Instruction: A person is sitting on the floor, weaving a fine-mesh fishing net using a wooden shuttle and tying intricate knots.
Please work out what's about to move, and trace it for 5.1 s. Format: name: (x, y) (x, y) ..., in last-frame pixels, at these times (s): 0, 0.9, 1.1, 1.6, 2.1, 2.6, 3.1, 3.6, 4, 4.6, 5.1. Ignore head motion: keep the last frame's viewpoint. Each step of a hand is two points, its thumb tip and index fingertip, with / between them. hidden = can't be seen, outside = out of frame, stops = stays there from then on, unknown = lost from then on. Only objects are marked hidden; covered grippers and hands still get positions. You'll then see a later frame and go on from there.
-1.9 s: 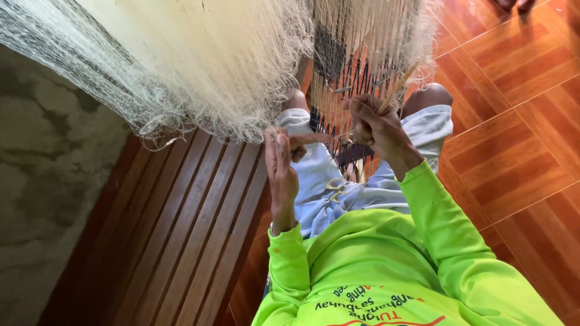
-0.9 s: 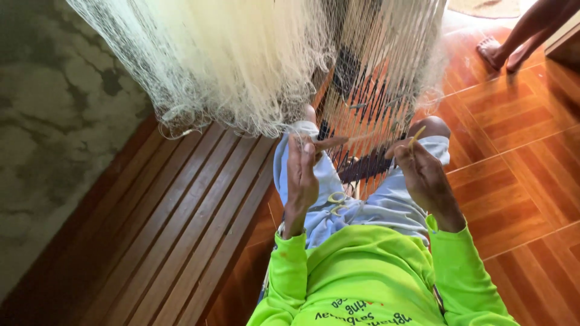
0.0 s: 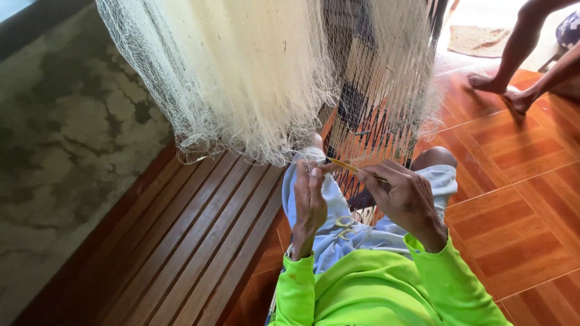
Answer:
wooden netting shuttle: (355, 170) (358, 171) (358, 171) (355, 169) (347, 170) (317, 175) (323, 169) (330, 162) (336, 156) (320, 163) (312, 203)
left hand: (312, 171)/(325, 167) (318, 172)/(321, 158) (318, 171)/(333, 165) (316, 174)/(314, 158) (320, 172)/(324, 161) (324, 177)/(320, 160) (339, 175)/(327, 172) (366, 127)/(353, 147) (332, 157)/(338, 159) (317, 166)/(314, 140) (313, 195)/(325, 194)
right hand: (363, 175)/(363, 175) (361, 172)/(356, 170) (360, 171)/(356, 167) (361, 171)/(360, 166) (352, 171)/(352, 159) (343, 173)/(329, 168) (346, 166)/(333, 164) (373, 140)/(384, 118) (376, 178)/(375, 170) (374, 200)/(370, 198) (364, 194)/(360, 191)

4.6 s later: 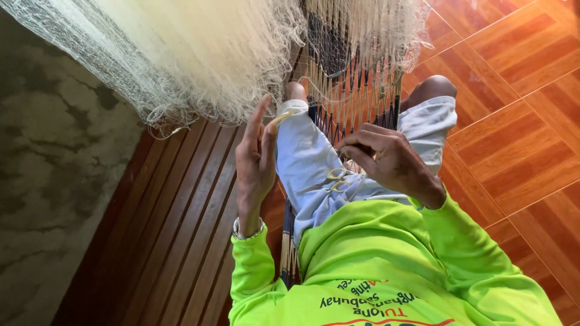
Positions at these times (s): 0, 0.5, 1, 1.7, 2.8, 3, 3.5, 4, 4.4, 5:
wooden netting shuttle: (277, 120) (283, 163) (283, 161) (265, 157) (245, 155) (245, 156) (247, 156) (237, 160) (224, 189) (260, 159)
left hand: (273, 125)/(266, 96) (282, 156)/(296, 151) (296, 137)/(300, 131) (266, 131)/(273, 127) (242, 128)/(248, 124) (242, 129)/(248, 125) (245, 127)/(255, 125) (242, 137)/(239, 121) (220, 158)/(249, 178) (275, 135)/(284, 124)
right hand: (345, 150)/(340, 148) (335, 144)/(332, 142) (333, 157)/(327, 163) (343, 152)/(336, 156) (364, 141)/(357, 143) (363, 141)/(356, 143) (358, 148)/(352, 144) (352, 156)/(349, 152) (343, 158)/(340, 156) (332, 152)/(329, 152)

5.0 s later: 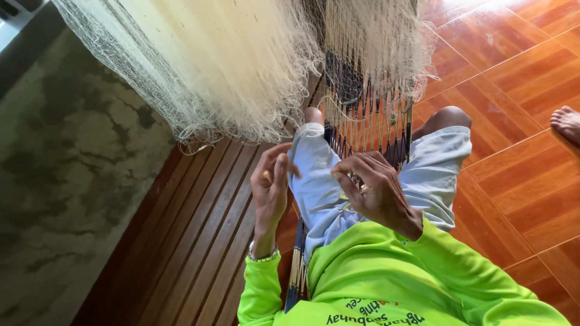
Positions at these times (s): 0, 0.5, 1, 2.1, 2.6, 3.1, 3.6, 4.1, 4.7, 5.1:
wooden netting shuttle: (269, 177) (297, 202) (288, 203) (291, 196) (294, 200) (296, 204) (295, 197) (305, 200) (294, 201) (286, 195)
left hand: (284, 155)/(292, 146) (315, 175)/(321, 167) (307, 171)/(310, 170) (308, 173)/(308, 175) (308, 175)/(310, 177) (312, 176)/(313, 177) (312, 176)/(314, 177) (312, 172)/(314, 171) (310, 172)/(312, 172) (310, 172)/(314, 178)
right hand: (336, 173)/(334, 173) (322, 181)/(319, 182) (322, 180)/(317, 179) (318, 170)/(302, 162) (323, 167)/(320, 163) (320, 158)/(317, 163) (323, 170)/(307, 159) (322, 172)/(317, 169) (314, 161)/(309, 161) (317, 172)/(302, 165)

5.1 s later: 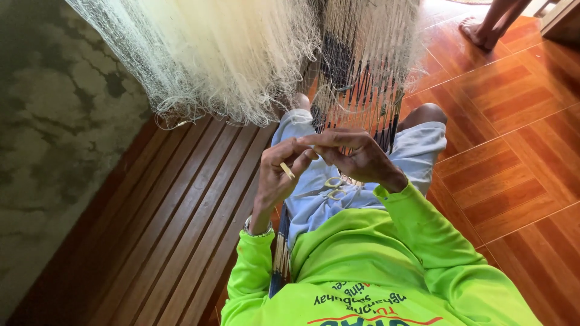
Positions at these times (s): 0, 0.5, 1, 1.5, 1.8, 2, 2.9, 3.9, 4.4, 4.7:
wooden netting shuttle: (286, 170) (291, 173) (288, 177) (292, 178) (301, 181) (291, 179) (283, 171) (287, 179) (276, 169) (281, 169)
left hand: (313, 149)/(316, 155) (317, 152)/(316, 154) (312, 151)/(315, 152) (312, 151)/(316, 153) (312, 150)/(316, 153) (314, 150)/(319, 152) (316, 157)/(316, 169) (314, 154)/(319, 160) (308, 156)/(307, 169) (314, 158)/(308, 172)
right hand: (319, 149)/(305, 140) (320, 151)/(319, 145) (328, 151)/(320, 138) (324, 151)/(319, 149) (323, 147)/(319, 146) (323, 140)/(315, 140) (321, 150)/(311, 145) stops

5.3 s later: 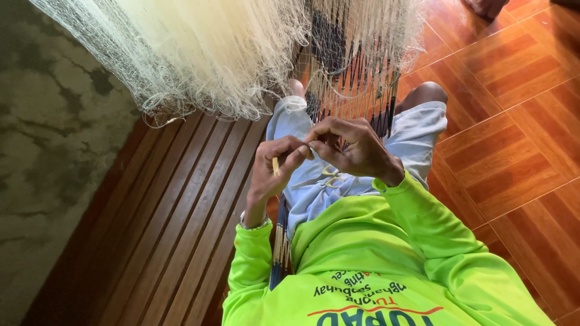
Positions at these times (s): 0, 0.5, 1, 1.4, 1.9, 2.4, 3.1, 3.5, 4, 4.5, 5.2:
wooden netting shuttle: (275, 166) (272, 168) (273, 169) (277, 168) (276, 167) (284, 177) (293, 180) (308, 177) (324, 166) (332, 163) (385, 105)
left hand: (308, 148)/(305, 163) (304, 147)/(308, 155) (304, 148)/(308, 153) (306, 146)/(312, 150) (291, 142)/(285, 118) (302, 155)/(313, 142) (311, 162)/(324, 156) (322, 161)/(336, 152) (345, 170)/(313, 104) (341, 181)/(330, 118) (290, 67)/(287, 55)
right hand: (313, 146)/(308, 140) (324, 142)/(315, 133) (318, 145)/(314, 138) (318, 140)/(316, 138) (309, 125)/(309, 125) (316, 112)/(314, 111) (328, 99)/(323, 98) (336, 94)/(330, 93) (336, 159)/(320, 154) (339, 150)/(337, 152) (365, 114)/(350, 109)

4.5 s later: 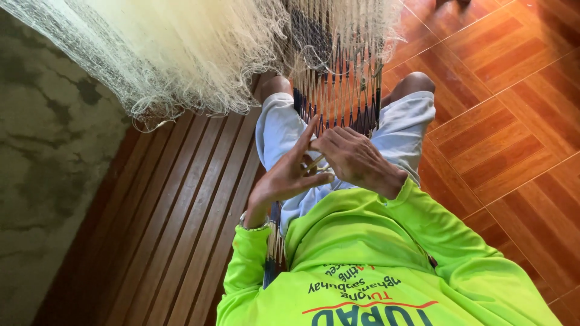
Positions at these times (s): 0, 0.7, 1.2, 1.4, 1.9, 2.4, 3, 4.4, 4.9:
wooden netting shuttle: (316, 162) (362, 101) (416, 113) (424, 117) (361, 113) (368, 111) (369, 115) (364, 117) (372, 135)
left hand: (326, 179)/(311, 117) (267, 68)/(264, 56) (259, 112)/(262, 84) (265, 124)/(272, 121) (253, 127)/(268, 132) (256, 131)/(266, 131) (257, 131)/(271, 137) (267, 127)/(276, 132) (286, 131)/(278, 131)
right hand: (322, 148)/(320, 151) (343, 112)/(329, 107) (382, 123)/(370, 109) (388, 119)/(379, 112) (347, 120)/(328, 125) (340, 115)/(334, 109) (337, 121)/(331, 118) (330, 130)/(326, 127) (338, 140)/(332, 136)

